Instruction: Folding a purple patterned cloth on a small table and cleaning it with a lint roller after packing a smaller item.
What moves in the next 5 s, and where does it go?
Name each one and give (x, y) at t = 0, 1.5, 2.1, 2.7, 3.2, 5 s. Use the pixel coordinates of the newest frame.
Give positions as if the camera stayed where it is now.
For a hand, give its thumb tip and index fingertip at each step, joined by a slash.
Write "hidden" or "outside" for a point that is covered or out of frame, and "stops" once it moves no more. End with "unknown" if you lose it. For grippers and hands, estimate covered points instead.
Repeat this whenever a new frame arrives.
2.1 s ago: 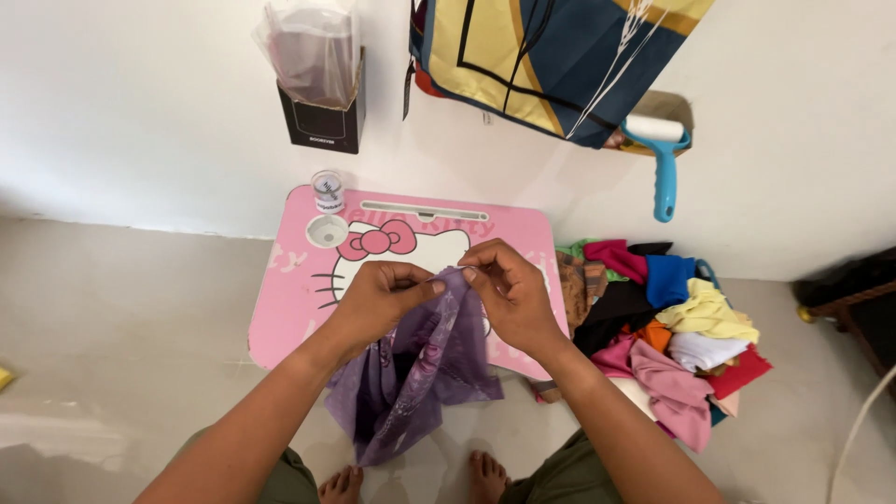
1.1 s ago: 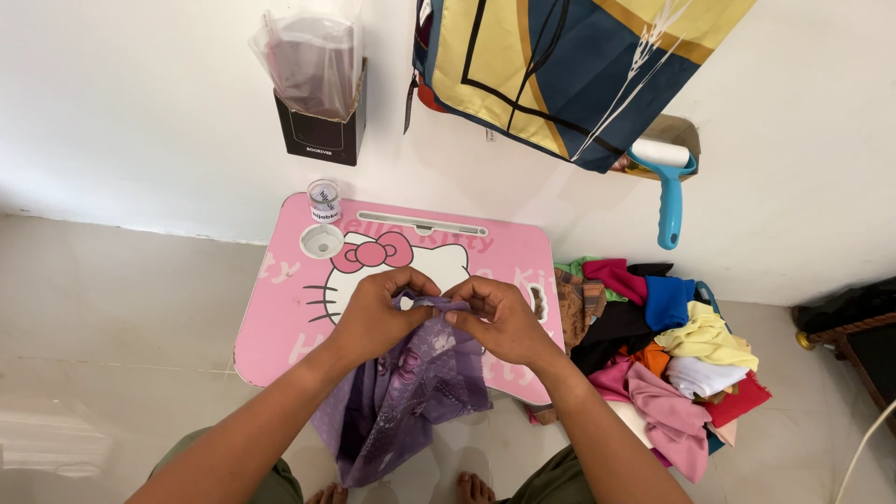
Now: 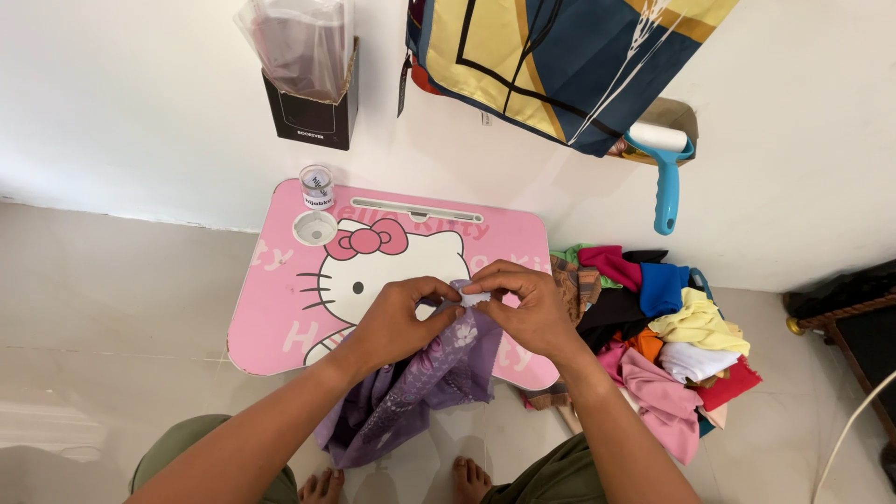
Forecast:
purple floral patterned cloth: (413, 381) (411, 383) (409, 384) (418, 381) (425, 376) (533, 316)
left hand: (456, 312)/(456, 304) (447, 295)/(454, 300) (441, 295)/(449, 302) (449, 322)/(464, 319) (467, 313)/(468, 307) (374, 257)/(378, 242)
right hand: (471, 305)/(467, 294) (458, 303)/(459, 296) (448, 307)/(459, 292) (488, 308)/(487, 300) (491, 298)/(494, 287) (808, 224)/(797, 206)

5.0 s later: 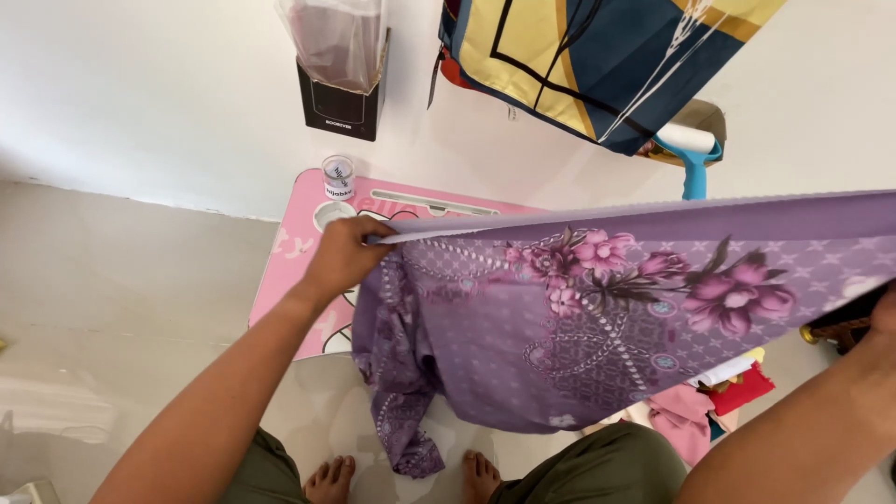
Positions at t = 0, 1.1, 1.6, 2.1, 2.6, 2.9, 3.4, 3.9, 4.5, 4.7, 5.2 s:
purple floral patterned cloth: (546, 315) (440, 347) (490, 319) (481, 324) (448, 343) (444, 340) (445, 331) (454, 328) stops
left hand: (387, 254)/(391, 238) (420, 296)/(427, 261) (418, 317)/(418, 320) (416, 263)/(414, 285) (434, 293)/(417, 317) (432, 295)/(416, 320) (425, 298)/(404, 318) (388, 297)/(395, 287) (404, 287)/(432, 278) (415, 307)/(442, 276) (437, 287)/(444, 271)
right hand: (829, 228)/(817, 210) (472, 270)/(475, 264) (619, 207)/(633, 213) (573, 210)/(580, 209) (446, 292)/(449, 283) (442, 298)/(445, 289) (464, 284)/(468, 275) (497, 264)/(501, 256) (485, 264)/(492, 257) (478, 272)/(484, 263) (481, 275)/(486, 260)

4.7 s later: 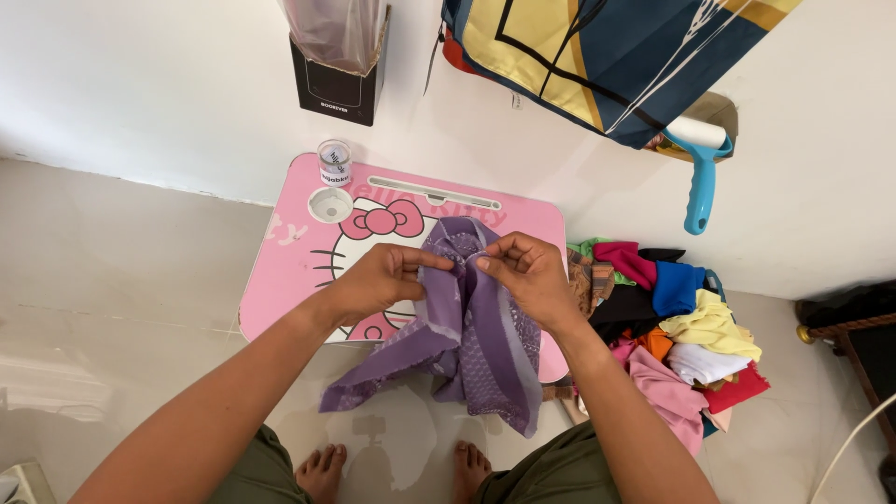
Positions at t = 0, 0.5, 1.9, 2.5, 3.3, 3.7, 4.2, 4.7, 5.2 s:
purple floral patterned cloth: (455, 329) (456, 325) (461, 345) (451, 361) (444, 357) stops
left hand: (415, 298)/(444, 267) (439, 278)/(447, 262) (455, 300)/(465, 301) (464, 338)/(463, 340) (468, 315)/(476, 308) (465, 313)/(470, 302) (463, 311)/(463, 298) stops
right hand: (482, 265)/(488, 256) (484, 268)/(491, 252) (476, 316)/(481, 309) (488, 346)/(500, 339) (486, 294)/(496, 277) (488, 288)/(500, 282) (488, 289)/(488, 287) (457, 308)/(462, 284) (461, 307)/(473, 300)

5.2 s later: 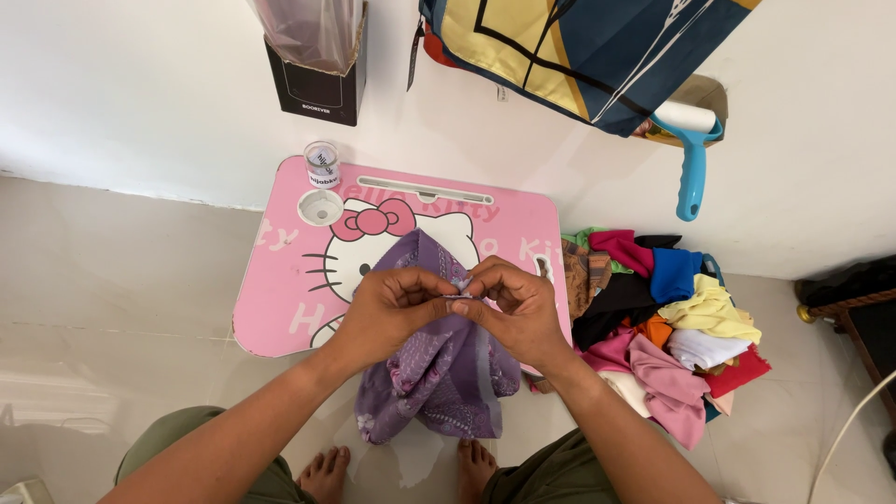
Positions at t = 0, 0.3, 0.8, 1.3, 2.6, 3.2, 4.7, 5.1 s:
purple floral patterned cloth: (437, 350) (436, 351) (432, 349) (431, 347) (434, 349) (435, 347) (440, 309) (434, 320)
left hand: (453, 309)/(453, 293) (449, 309)/(449, 295) (447, 300)/(451, 294) (441, 292)/(444, 283) (448, 303)/(455, 301) (448, 309)/(452, 306) (203, 227)/(194, 200) (144, 219)/(143, 197)
right hand: (450, 306)/(462, 298) (453, 304)/(459, 297) (458, 309)/(463, 302) (459, 306)/(467, 303) (457, 308)/(461, 299) (464, 312)/(468, 305) (728, 290)/(761, 271) (718, 289)/(751, 274)

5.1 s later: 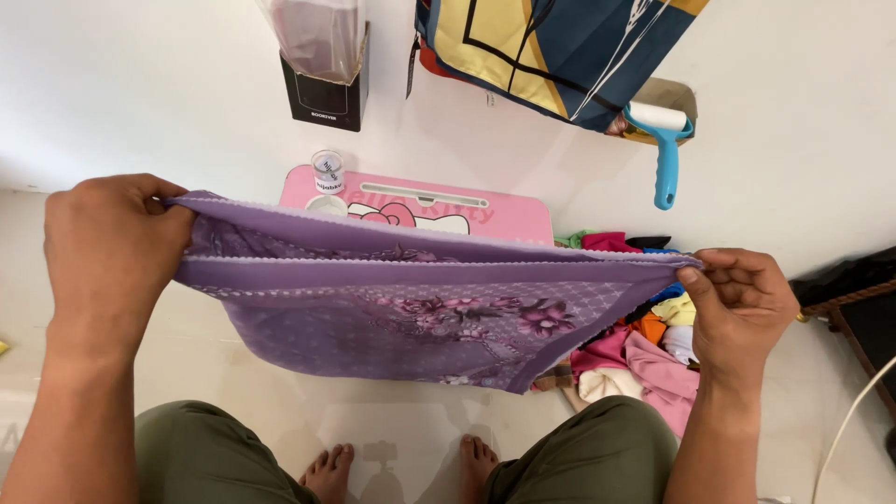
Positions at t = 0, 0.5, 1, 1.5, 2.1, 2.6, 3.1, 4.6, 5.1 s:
purple floral patterned cloth: (427, 301) (423, 302) (450, 305) (432, 263) (442, 232) (444, 269) (429, 256) (418, 282) (407, 262)
left hand: (171, 212)/(170, 193) (183, 213)/(191, 206) (209, 213)/(226, 205) (161, 105)/(176, 97) (51, 47)/(87, 20) (50, 76)/(50, 46) (209, 309)/(226, 283) (245, 107)/(241, 96) (255, 209)/(257, 200)
right hand: (687, 273)/(715, 257) (710, 265)/(737, 252) (761, 241)/(795, 229) (745, 175)/(773, 157) (856, 182)/outside (837, 211)/(864, 195) outside (628, 177)/(646, 148) (583, 256)/(589, 233)

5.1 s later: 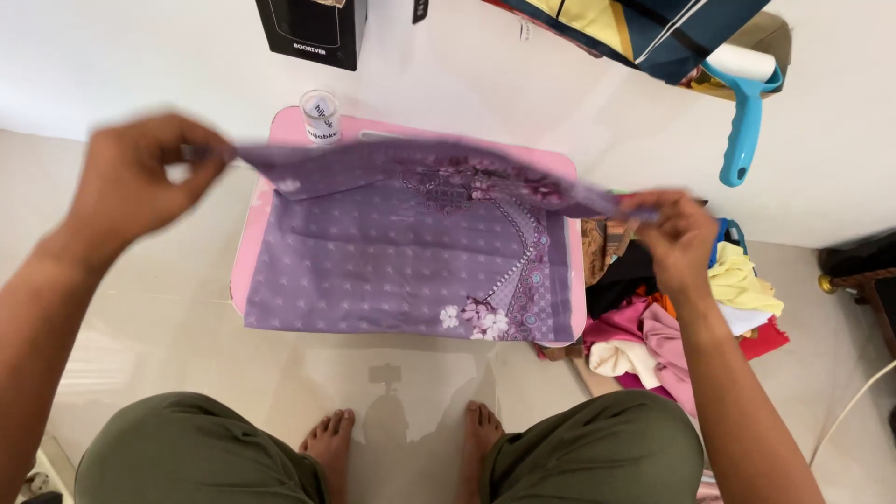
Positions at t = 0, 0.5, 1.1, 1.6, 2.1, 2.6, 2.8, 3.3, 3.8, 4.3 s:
purple floral patterned cloth: (416, 235) (411, 261) (415, 210) (413, 218) (411, 216) (418, 229) stops
left hand: (220, 164)/(221, 153) (268, 345)/(269, 306) (274, 273)/(278, 260) (236, 170)/(242, 167) (259, 230)/(260, 226) (264, 274)/(267, 262) (265, 277)/(270, 266) (264, 277)/(267, 266) (260, 282)/(267, 270) (265, 300)/(266, 284)
right hand: (628, 231)/(641, 204) (560, 335)/(552, 307) (557, 278)/(549, 258) (598, 217)/(611, 184) (561, 243)/(560, 214) (547, 278)/(552, 241) (543, 293)/(538, 253) (558, 297)/(531, 292) (565, 320)/(561, 297) (559, 321)/(556, 314)

